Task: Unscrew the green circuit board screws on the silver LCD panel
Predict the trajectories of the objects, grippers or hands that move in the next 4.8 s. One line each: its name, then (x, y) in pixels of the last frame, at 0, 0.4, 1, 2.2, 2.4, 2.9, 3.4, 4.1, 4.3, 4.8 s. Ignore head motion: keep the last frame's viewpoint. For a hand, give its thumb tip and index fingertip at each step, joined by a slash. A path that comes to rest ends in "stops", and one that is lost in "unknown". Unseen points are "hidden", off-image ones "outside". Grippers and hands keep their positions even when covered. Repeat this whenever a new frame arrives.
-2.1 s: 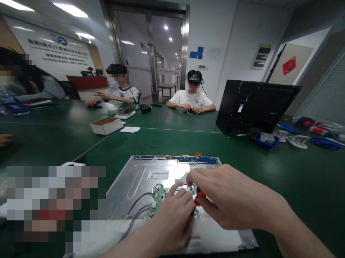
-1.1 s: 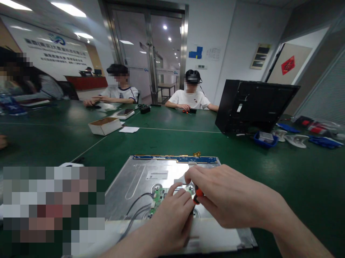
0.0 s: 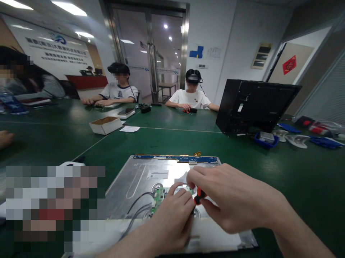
orange and black screwdriver: (199, 196) (202, 186) (202, 190) stops
right hand: (202, 202)/(195, 194) (196, 190)/(196, 185) (198, 194)/(194, 185) (199, 196)/(194, 190) (201, 196)/(194, 189) (202, 195)/(193, 189) (201, 196)/(192, 189) (198, 194)/(188, 181) (201, 201)/(190, 189) (198, 196)/(191, 186)

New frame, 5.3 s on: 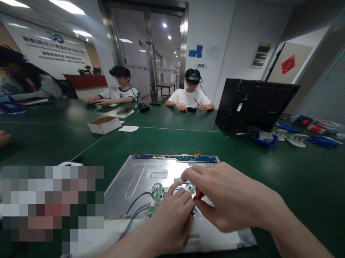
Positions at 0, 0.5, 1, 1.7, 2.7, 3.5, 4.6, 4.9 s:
right hand: (197, 200)/(188, 189) (199, 204)/(188, 191) (198, 202)/(183, 190) (198, 202)/(184, 189) (199, 198)/(190, 188) (192, 191)/(189, 182) (198, 198)/(186, 188) (194, 196)/(188, 187)

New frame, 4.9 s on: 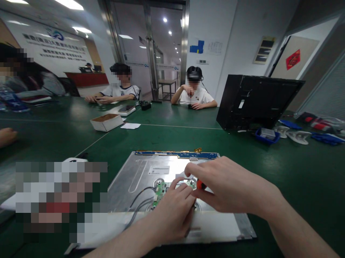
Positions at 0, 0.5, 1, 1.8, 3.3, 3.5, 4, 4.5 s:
left hand: (193, 210)/(199, 204) (193, 210)/(198, 207) (193, 210)/(199, 205) (193, 211)/(200, 205) (192, 210)/(194, 209) (193, 209)/(197, 206) stops
right hand: (196, 191)/(190, 182) (194, 192)/(191, 186) (195, 190)/(195, 187) (200, 199)/(190, 189) (192, 187)/(197, 183) (197, 187)/(195, 183) (195, 185)/(197, 185) (194, 186)/(197, 186)

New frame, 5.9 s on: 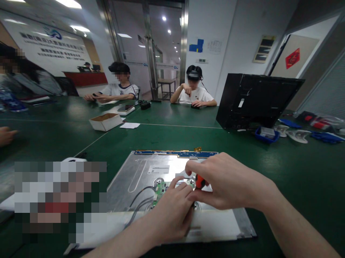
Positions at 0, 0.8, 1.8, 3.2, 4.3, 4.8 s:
right hand: (193, 193)/(192, 181) (197, 185)/(193, 180) (197, 192)/(190, 182) (194, 192)/(190, 179) (195, 183)/(192, 177) (198, 186)/(193, 179)

